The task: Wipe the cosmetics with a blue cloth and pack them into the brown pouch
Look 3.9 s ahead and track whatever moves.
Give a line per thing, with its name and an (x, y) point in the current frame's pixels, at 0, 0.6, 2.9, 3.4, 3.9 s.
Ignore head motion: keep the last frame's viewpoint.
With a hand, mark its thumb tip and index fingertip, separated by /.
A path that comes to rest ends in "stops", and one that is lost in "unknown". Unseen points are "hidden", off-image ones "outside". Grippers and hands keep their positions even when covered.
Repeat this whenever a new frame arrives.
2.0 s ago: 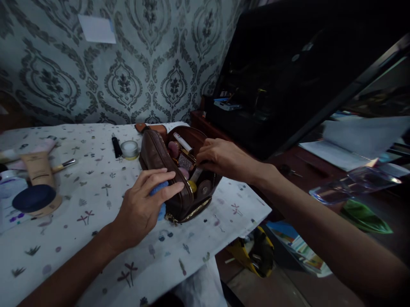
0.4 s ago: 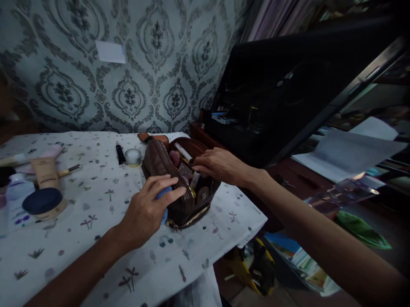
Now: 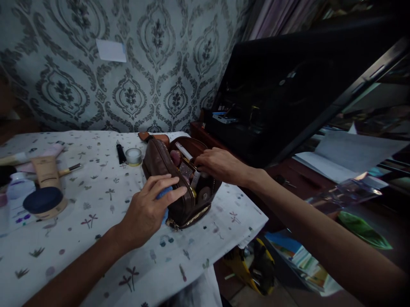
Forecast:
blue cloth: (164, 200) (164, 199) (168, 193) (113, 214) (57, 202)
left hand: (163, 195)/(185, 189) (163, 194)/(185, 189) (164, 198)/(187, 185) (108, 201)/(119, 194) (44, 190)/(64, 181)
right hand: (199, 168)/(197, 168) (198, 165)/(194, 167) (214, 186)/(208, 196) unknown

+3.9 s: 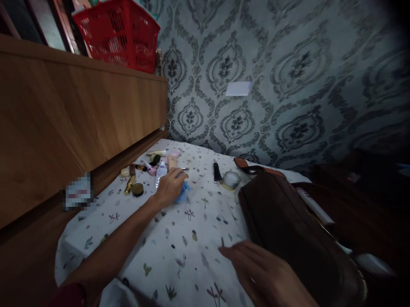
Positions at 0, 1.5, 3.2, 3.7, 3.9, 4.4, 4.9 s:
blue cloth: (182, 191) (159, 180) (140, 208) (141, 210) (144, 208) (166, 209) (175, 197)
foundation bottle with black cap: hidden hidden (151, 213) (152, 214) (155, 210) (184, 202) (198, 211)
round jar with navy lid: hidden (184, 191) (183, 191) (187, 182) (194, 176) (191, 179) (191, 179)
left hand: (180, 180)/(189, 179) (162, 172)/(165, 172) (161, 197)/(169, 186) (162, 200)/(166, 191) (164, 198)/(167, 187) (180, 185)/(178, 190) (198, 200)/(199, 202)
right hand: (229, 253)/(207, 246) (189, 204)/(190, 191) (189, 208)/(182, 201) (182, 201)/(181, 188) (184, 191)/(184, 182) (180, 208)/(182, 195) (190, 212)/(192, 209)

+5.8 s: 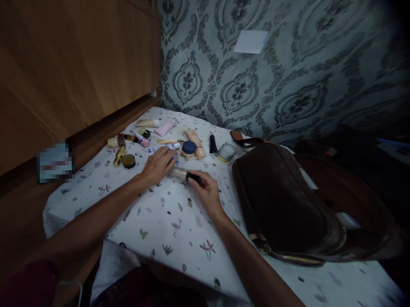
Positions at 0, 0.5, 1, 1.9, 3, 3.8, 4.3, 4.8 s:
blue cloth: (175, 159) (172, 161) (170, 163) (168, 173) (181, 176) (180, 168) (186, 173) (192, 172)
foundation bottle with black cap: (186, 176) (186, 177) (184, 175) (184, 178) (194, 175) stops
left hand: (177, 157)/(177, 158) (180, 167)/(178, 168) (176, 161)/(177, 163) (171, 185)/(174, 177) (187, 181)/(184, 170) (187, 168)/(188, 167) (188, 170)/(188, 162) (192, 171)/(195, 172)
right hand: (189, 178)/(188, 172) (187, 180)/(195, 168) (188, 180)/(193, 172) (188, 180)/(193, 170) (195, 176)/(198, 169) (191, 178)/(204, 164) (182, 187)/(211, 158) (179, 189)/(203, 158)

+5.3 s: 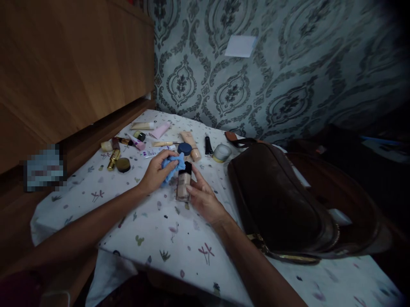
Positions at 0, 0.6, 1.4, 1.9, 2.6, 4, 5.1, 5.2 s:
blue cloth: (173, 166) (192, 184) (191, 183) (207, 203) (181, 176) (192, 203) hidden hidden
foundation bottle with black cap: (184, 182) (194, 176) (197, 180) (201, 178) (194, 193) (209, 205) outside outside
brown leather pouch: (292, 201) (292, 201) (292, 201) (292, 201) (292, 201) (292, 201) (286, 194) (282, 192)
left hand: (178, 161)/(179, 158) (193, 186)/(198, 185) (193, 183)/(196, 180) (201, 201)/(208, 196) (188, 171)/(187, 174) (197, 196)/(208, 193) (289, 268)/(353, 261) (284, 266)/(340, 267)
right hand: (187, 185)/(188, 162) (201, 166)/(194, 163) (197, 172)/(197, 174) (203, 169)/(196, 173) (193, 174)/(188, 189) (208, 213)/(209, 194) outside outside/(406, 202)

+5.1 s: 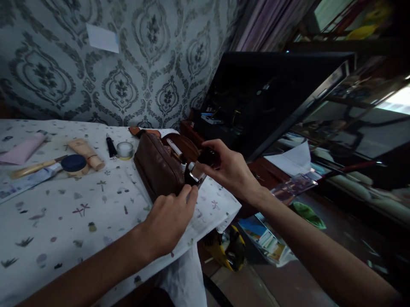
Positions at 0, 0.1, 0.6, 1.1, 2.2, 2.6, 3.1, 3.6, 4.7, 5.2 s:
foundation bottle with black cap: (202, 166) (202, 166) (196, 170) (191, 173) (197, 174) (199, 174) (198, 176) (196, 174) (197, 173) hidden
left hand: (173, 217)/(194, 190) (172, 218)/(192, 196) (170, 219)/(194, 200) (170, 217)/(193, 199) (183, 170)/(188, 170) (188, 174)/(196, 172) (190, 176)/(197, 174) (190, 179)/(195, 171) (191, 176)/(203, 171) (192, 179)/(198, 169)
right hand: (202, 163)/(200, 148) (200, 164)/(195, 149) (195, 172)/(189, 163) (193, 172)/(186, 159) (192, 183)/(187, 168) (200, 183)/(201, 168) (195, 183)/(207, 161) (195, 182)/(205, 161) (197, 179)/(208, 162) (201, 179)/(199, 163)

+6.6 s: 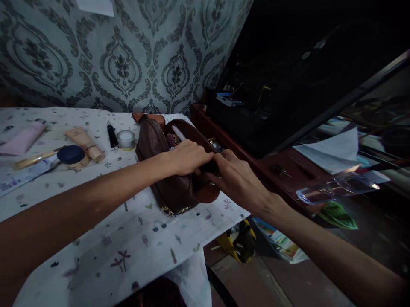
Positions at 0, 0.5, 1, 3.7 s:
blue cloth: hidden (197, 172) (181, 165) outside
brown leather pouch: (174, 165) (176, 165) (177, 167) (78, 189)
left hand: (198, 171)/(204, 160) (203, 159)/(206, 153) (183, 152)/(183, 157) outside
right hand: (209, 173)/(210, 165) (202, 176)/(216, 150) (197, 178)/(200, 167) (93, 175)/(83, 172)

